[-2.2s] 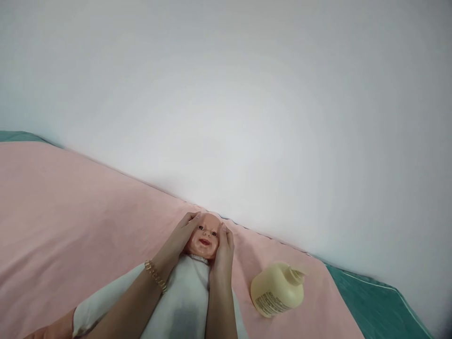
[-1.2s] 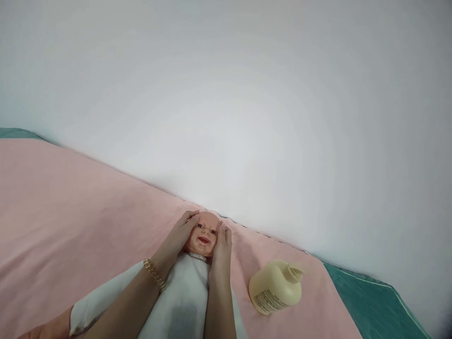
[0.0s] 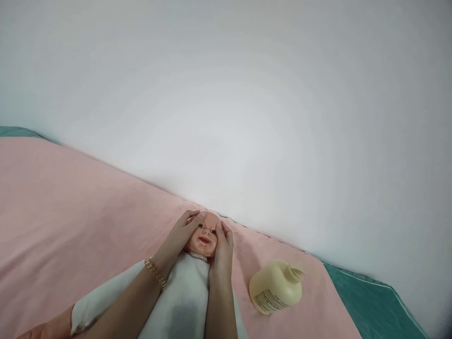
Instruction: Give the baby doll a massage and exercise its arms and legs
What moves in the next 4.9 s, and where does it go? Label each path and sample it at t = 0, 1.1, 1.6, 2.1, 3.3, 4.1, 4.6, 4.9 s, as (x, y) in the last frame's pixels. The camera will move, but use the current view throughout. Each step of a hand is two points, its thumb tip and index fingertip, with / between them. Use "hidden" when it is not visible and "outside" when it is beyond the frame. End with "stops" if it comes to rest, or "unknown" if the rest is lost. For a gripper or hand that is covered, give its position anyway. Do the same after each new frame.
baby doll in white suit: (184, 309) (183, 310) (187, 304) (193, 269) (183, 310) stops
left hand: (202, 214)/(201, 214) (199, 216)/(200, 213) (192, 235)/(187, 217) unknown
right hand: (219, 223)/(220, 221) (221, 227)/(220, 221) (218, 245)/(224, 229) (206, 245)/(221, 228) (212, 240)/(222, 226) (206, 242)/(222, 226) (221, 238)/(222, 227) (206, 242)/(222, 226)

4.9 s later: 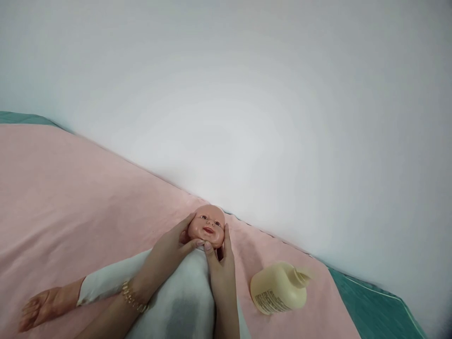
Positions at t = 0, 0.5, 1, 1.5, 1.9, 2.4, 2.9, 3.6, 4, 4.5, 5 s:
baby doll in white suit: (185, 303) (185, 303) (186, 304) (185, 303) (185, 304) (185, 304) (185, 304) (185, 306) (183, 311) outside outside
left hand: (200, 236)/(194, 212) (195, 227)/(195, 212) (202, 236)/(193, 212) (196, 229)/(195, 212) (199, 233)/(194, 212) (196, 231)/(193, 212) (197, 230)/(194, 212) (195, 228)/(194, 212) (194, 223)/(194, 212) (308, 273)/(300, 280) (326, 270)/(314, 275)
right hand: (210, 238)/(227, 223) (223, 236)/(227, 223) (210, 237)/(227, 223) (222, 236)/(226, 223) (215, 236)/(226, 223) (218, 237)/(226, 222) (223, 235)/(227, 223) (221, 236)/(228, 223) (223, 237)/(227, 224) (348, 302)/(327, 275) (335, 297)/(311, 268)

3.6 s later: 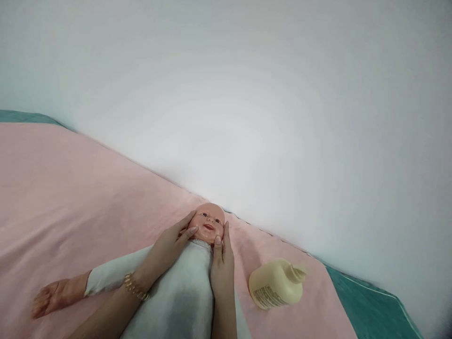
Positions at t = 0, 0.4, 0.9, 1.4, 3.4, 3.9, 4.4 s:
baby doll in white suit: (185, 300) (184, 306) outside outside outside (174, 294) outside
left hand: (195, 226)/(194, 211) (194, 222)/(195, 211) (303, 270)/(296, 277) (321, 268)/(310, 272) unknown
right hand: (220, 234)/(227, 222) (223, 235)/(226, 223) (341, 297)/(322, 272) (329, 292)/(307, 265) unknown

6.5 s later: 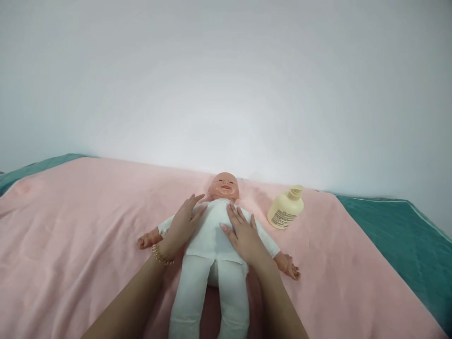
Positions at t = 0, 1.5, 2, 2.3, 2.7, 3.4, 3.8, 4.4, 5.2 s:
baby doll in white suit: (218, 237) (218, 236) (219, 238) (219, 238) (219, 237) (219, 237) (220, 236) (219, 229) (220, 226)
left hand: (205, 206)/(206, 195) (199, 211)/(202, 201) (205, 215)/(207, 202) (228, 257)/(241, 235) (232, 256)/(243, 234) (198, 213)/(204, 201) (200, 213)/(205, 201) (193, 214)/(200, 206) (151, 243)/(148, 236)
right hand: (222, 223)/(228, 205) (200, 258)/(191, 239) (223, 223)/(230, 205) (235, 222)/(239, 208) (242, 224)/(241, 209) (208, 245)/(204, 226) (220, 221)/(231, 203) (238, 226)/(237, 214) (287, 278)/(292, 263)

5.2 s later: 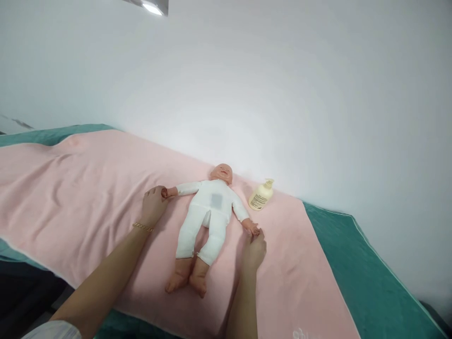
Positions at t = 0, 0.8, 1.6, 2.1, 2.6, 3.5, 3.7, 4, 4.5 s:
left hand: (171, 194)/(167, 190) (209, 204)/(218, 188) (174, 182)/(173, 179) (170, 181)/(169, 180) (205, 202)/(212, 197) (167, 180)/(167, 180) (165, 179)/(168, 180) (188, 186)/(184, 178) (207, 204)/(213, 199)
right hand: (252, 229)/(258, 226) (218, 208)/(218, 199) (258, 213)/(258, 211) (254, 214)/(262, 213) (223, 206)/(226, 197) (259, 214)/(262, 212) (259, 214)/(262, 213) (247, 208)/(258, 204) (221, 207)/(221, 199)

